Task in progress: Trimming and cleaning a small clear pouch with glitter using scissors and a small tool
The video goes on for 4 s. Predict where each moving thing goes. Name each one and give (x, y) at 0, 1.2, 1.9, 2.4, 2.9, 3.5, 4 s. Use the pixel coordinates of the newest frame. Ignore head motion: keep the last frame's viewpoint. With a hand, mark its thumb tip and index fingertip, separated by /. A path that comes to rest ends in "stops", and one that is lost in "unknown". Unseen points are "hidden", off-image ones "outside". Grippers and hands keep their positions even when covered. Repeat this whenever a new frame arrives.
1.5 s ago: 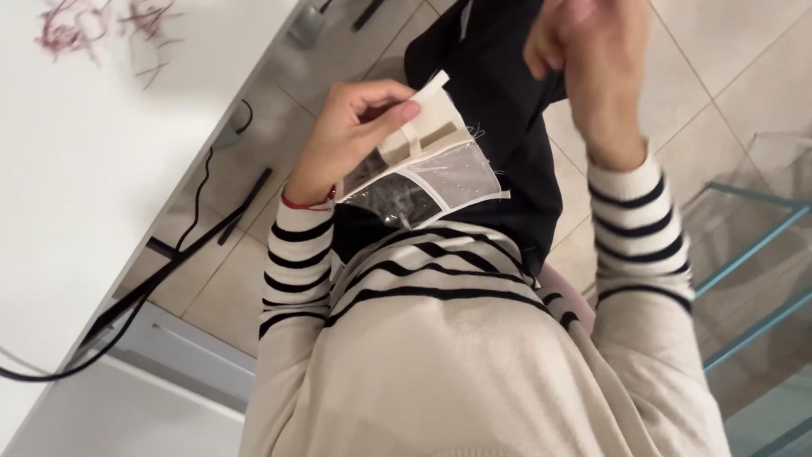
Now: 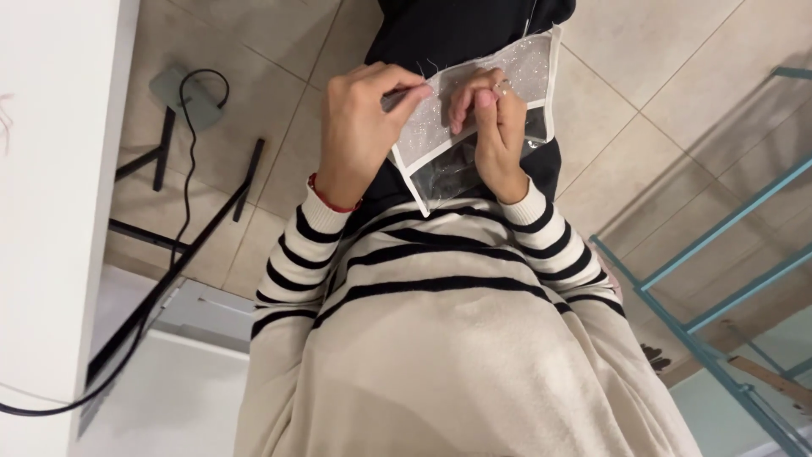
clear pouch with silver glitter panel: (472, 127) (462, 133) (455, 130) (456, 140) (459, 132) (455, 131) (433, 134)
dark thread snips: hidden hidden hidden (448, 54) (422, 95) (399, 91) (460, 73)
left hand: (431, 92)/(421, 87) (406, 99)/(406, 99) (383, 68)/(372, 62) (384, 113)/(403, 105) (378, 102)/(383, 89) (379, 88)/(382, 87) (357, 76)/(352, 70)

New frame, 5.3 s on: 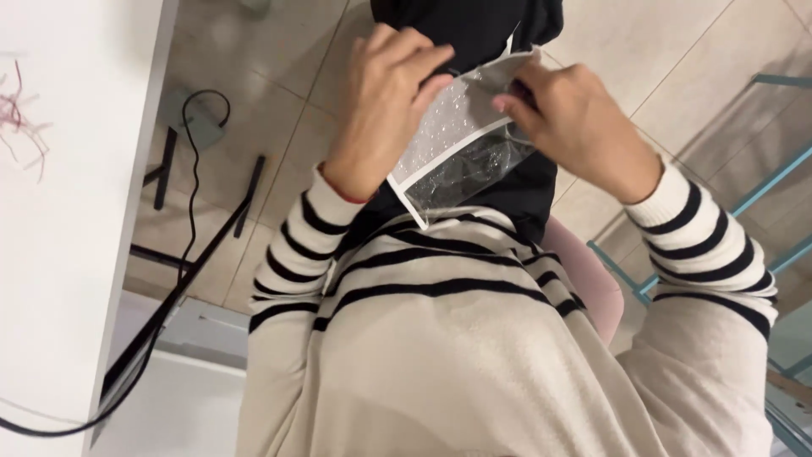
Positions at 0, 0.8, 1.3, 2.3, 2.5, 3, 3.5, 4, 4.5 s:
clear pouch with silver glitter panel: (459, 140) (462, 139) (462, 139) (455, 100) (453, 95) (512, 105) (486, 181) (460, 135) (446, 113)
dark thread snips: (510, 91) (579, 102) (620, 108) (566, 162) (566, 155) (656, 158) (712, 124) (592, 82) (578, 84)
left hand: (451, 83)/(450, 52) (101, 75)/(101, 74) (75, 217)/(136, 205) (400, 160)/(380, 156) (392, 157)/(380, 171) (422, 160)/(393, 148) (392, 151)/(388, 164) (400, 121)/(387, 124) (373, 97)/(363, 113)
right hand: (492, 101)/(500, 95) (647, 0)/(616, 22) (569, 105)/(574, 103) (518, 156)/(531, 133) (540, 133)/(538, 137) (607, 138)/(621, 115) (650, 112)/(670, 64) (544, 77)/(544, 77) (529, 80)/(547, 86)

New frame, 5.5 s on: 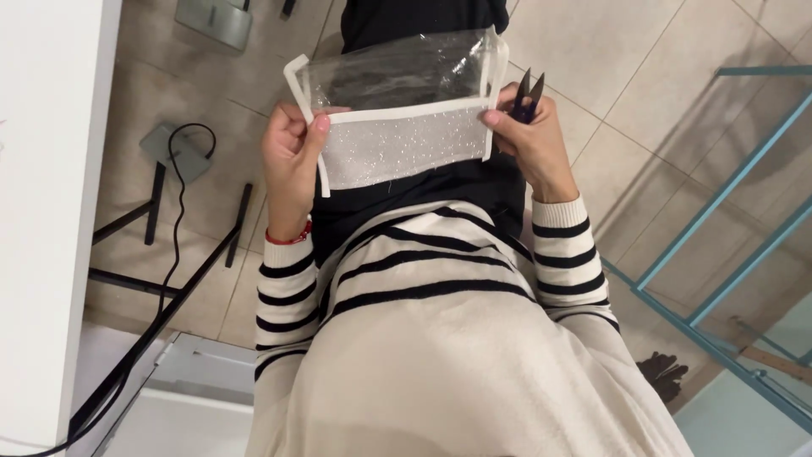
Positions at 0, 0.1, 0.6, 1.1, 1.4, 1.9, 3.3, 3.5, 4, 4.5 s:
clear pouch with silver glitter panel: (403, 112) (400, 110) (409, 125) (408, 153) (409, 162) (412, 149) hidden outside outside outside
dark thread snips: (525, 102) (527, 100) (524, 73) (492, 101) (500, 111) (516, 94) (166, 171) (96, 145) outside outside
left hand: (326, 116)/(319, 121) (323, 115)/(315, 117) (354, 125)/(345, 119) (392, 137)/(377, 122) (365, 145)/(338, 157) (356, 112)/(322, 83) unknown
right hand: (480, 114)/(492, 111) (479, 111)/(493, 107) (500, 82)/(506, 91) (452, 123)/(463, 107) (461, 128)/(476, 126) (469, 109)/(474, 93) (116, 188)/(123, 182) (123, 108)/outside outside (78, 10)/outside

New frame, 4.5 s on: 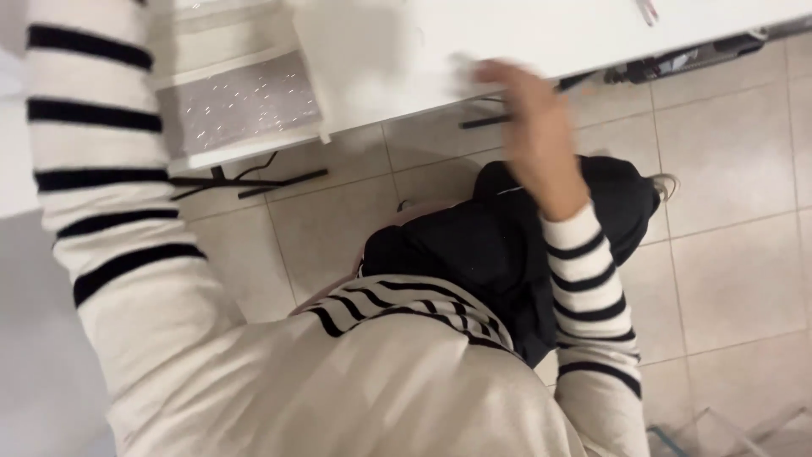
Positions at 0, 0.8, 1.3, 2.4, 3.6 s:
dark thread snips: (472, 69) (567, 193) (608, 246) (542, 257) (545, 247)
left hand: (308, 104)/(281, 20) (566, 321)/(586, 295) (574, 242)/(571, 236) (540, 220)/(543, 222) (537, 230)/(540, 228)
right hand: (527, 104)/(485, 62) (599, 271)/(601, 250) (594, 251)/(591, 232) (548, 251)/(531, 269) (555, 238)/(535, 256)

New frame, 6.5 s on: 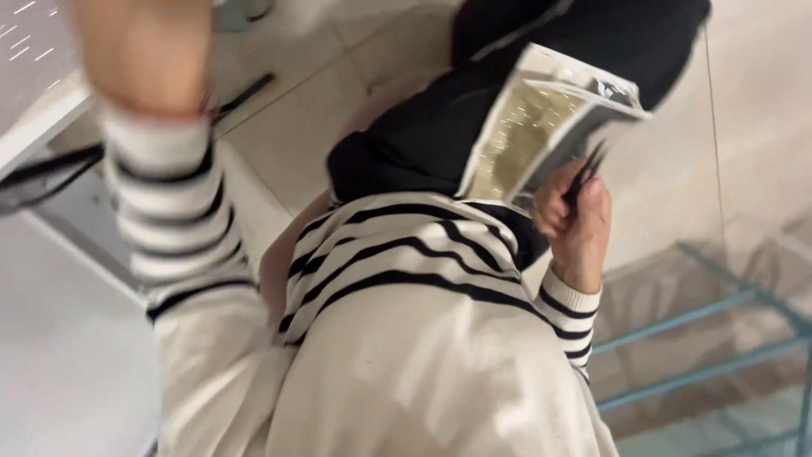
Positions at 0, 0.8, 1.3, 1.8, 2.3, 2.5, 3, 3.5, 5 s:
clear pouch with gold glitter panel: (548, 133) (536, 150) (530, 157) (528, 158) (531, 161) (528, 166) (534, 166) (538, 164) (553, 149)
dark thread snips: (584, 175) (626, 160) (504, 210) (485, 218) (486, 242) (487, 240) (484, 234) (484, 232) (548, 224)
right hand: (597, 170)/(565, 184) (608, 143)/(614, 145) (490, 217)/(513, 212) (484, 233)/(496, 227) (496, 228)/(487, 257) (496, 223)/(485, 255) (491, 215)/(481, 246) (494, 216)/(484, 248) (536, 227)/(524, 240)

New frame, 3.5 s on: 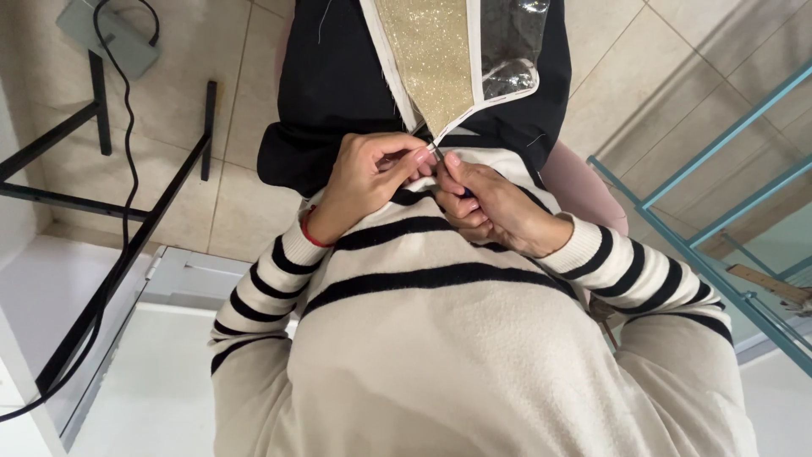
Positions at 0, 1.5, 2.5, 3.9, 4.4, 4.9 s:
clear pouch with gold glitter panel: (464, 53) (455, 36) (455, 36) (455, 36) (455, 36) (480, 22)
dark thread snips: (448, 171) (502, 140) (573, 11) hidden (703, 40) outside
left hand: (427, 151)/(434, 166) (307, 21)/outside outside (163, 196)/(187, 122) (511, 189)/(559, 149) outside
right hand: (450, 146)/(456, 188) (482, 157)/(486, 169) (511, 46)/(512, 55) (713, 98)/(746, 88) (672, 5)/(659, 30) (552, 5)/outside

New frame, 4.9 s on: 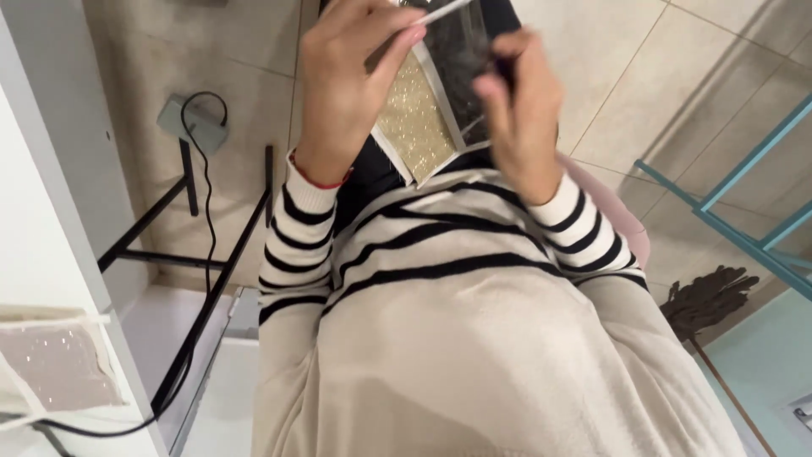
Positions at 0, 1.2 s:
clear pouch with gold glitter panel: (434, 95) (408, 97)
dark thread snips: (495, 66) (446, 51)
left hand: (424, 31)/(420, 15) (391, 29)/(411, 29)
right hand: (481, 78)/(493, 58) (434, 54)/(447, 42)

